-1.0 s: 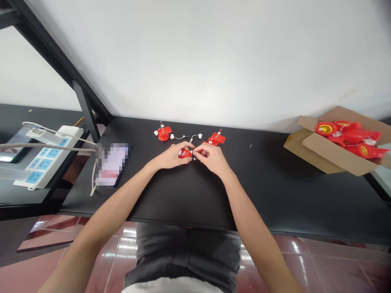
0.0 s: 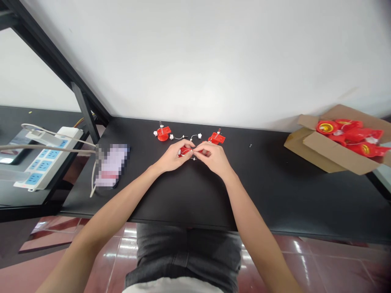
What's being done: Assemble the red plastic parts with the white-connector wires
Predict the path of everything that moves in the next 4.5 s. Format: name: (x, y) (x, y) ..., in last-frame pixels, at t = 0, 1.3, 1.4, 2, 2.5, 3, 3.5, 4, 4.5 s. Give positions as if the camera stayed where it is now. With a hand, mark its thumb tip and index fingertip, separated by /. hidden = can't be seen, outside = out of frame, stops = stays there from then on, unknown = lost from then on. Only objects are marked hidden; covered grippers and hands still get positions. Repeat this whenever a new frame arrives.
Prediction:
left hand: (193, 153)/(194, 149) (187, 150)/(186, 141) (186, 150)/(184, 141) (187, 149)/(186, 141) (189, 155)/(191, 143) (193, 159)/(193, 147) (193, 156)/(194, 148) stops
right hand: (193, 152)/(193, 156) (193, 163)/(194, 164) (193, 162)/(195, 164) (195, 149)/(195, 150) (194, 150)/(195, 152) stops

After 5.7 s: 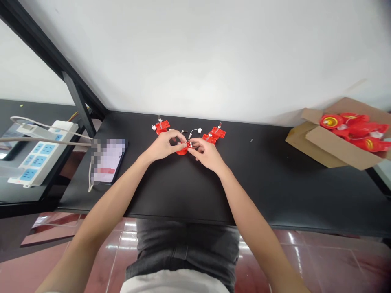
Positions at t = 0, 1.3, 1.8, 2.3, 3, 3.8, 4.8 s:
left hand: (189, 146)/(186, 145) (184, 145)/(185, 150) (186, 146)/(185, 150) (184, 146)/(182, 151) stops

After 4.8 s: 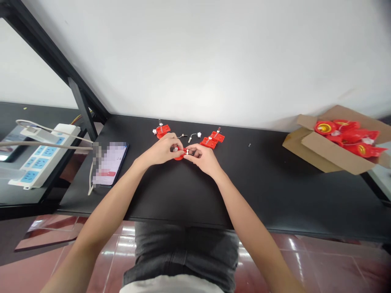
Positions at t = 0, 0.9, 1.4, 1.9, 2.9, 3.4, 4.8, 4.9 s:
red plastic part with white-connector wire: (181, 155) (183, 146) (189, 141) (189, 141) (189, 144) (190, 147) (187, 150) (186, 150)
red plastic part with round base: (162, 131) (164, 132) (170, 137) (174, 144) (172, 143) (165, 140) stops
left hand: (184, 152)/(182, 153) (166, 135)/(163, 124) (172, 138)/(171, 127) (176, 145)/(179, 133) (177, 138)/(180, 125) (189, 151)/(196, 148) (194, 153)/(194, 144) (193, 152)/(194, 144)
right hand: (184, 157)/(185, 152) (189, 150)/(190, 148) (194, 145)/(195, 142) (192, 146)/(194, 135) (191, 151)/(190, 149) (191, 149)/(191, 145) (195, 150)/(195, 154) (196, 151)/(195, 154)

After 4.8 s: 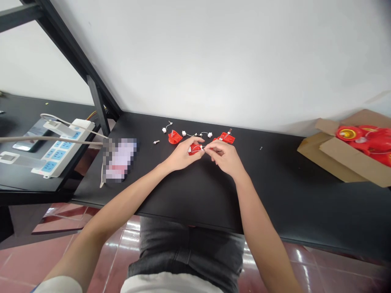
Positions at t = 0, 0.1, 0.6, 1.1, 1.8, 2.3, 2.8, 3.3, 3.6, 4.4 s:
red plastic part with white-connector wire: (195, 149) (195, 149) (195, 148) (195, 148) (193, 155) (194, 156) (194, 151) (192, 153) (192, 153) (193, 157)
left hand: (203, 152)/(204, 143) (202, 152)/(204, 144) (203, 152)/(204, 144) (205, 151)/(205, 145) (204, 150)/(204, 147) (204, 151)/(205, 148) (201, 154)/(204, 144) (155, 123)/(163, 124) (157, 139)/(161, 134) (173, 149)/(175, 147)
right hand: (205, 150)/(204, 153) (205, 150)/(204, 153) (206, 151)/(204, 154) (205, 150)/(204, 154) (203, 152)/(202, 156) (203, 152)/(202, 156) (204, 152)/(204, 155) (203, 152)/(202, 149) (198, 156)/(196, 150) (202, 157)/(199, 156)

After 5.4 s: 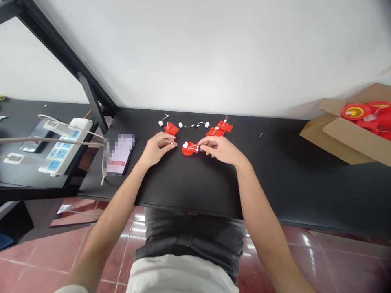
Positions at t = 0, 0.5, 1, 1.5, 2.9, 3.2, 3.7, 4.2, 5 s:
left hand: (177, 146)/(174, 141) (178, 146)/(176, 142) (177, 147)/(176, 142) (176, 147)/(177, 142) (184, 155)/(186, 141) (185, 154)/(188, 146) (185, 154)/(186, 147) (186, 155)/(186, 148) (192, 153)/(191, 153)
right hand: (200, 148)/(197, 149) (200, 148)/(197, 149) (200, 148)/(199, 148) (201, 145)/(201, 147) (200, 148)/(197, 148) (199, 148)/(196, 150) (197, 147)/(194, 151) (194, 148)/(190, 141) (193, 148)/(193, 153)

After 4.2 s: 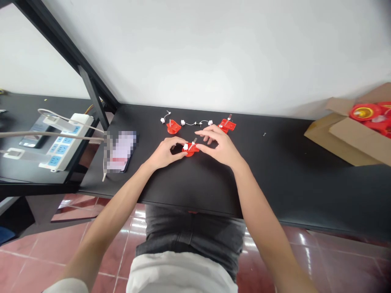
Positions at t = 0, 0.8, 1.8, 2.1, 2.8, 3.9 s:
left hand: (188, 153)/(188, 146) (194, 151)/(193, 151) (190, 152)/(195, 140) (192, 154)/(195, 140) (193, 151)/(194, 142) (190, 153)/(191, 139)
right hand: (197, 146)/(192, 138) (195, 146)/(195, 151) (198, 150)/(198, 149) (195, 149)/(196, 150) (195, 150)/(195, 152) (190, 149)/(190, 146)

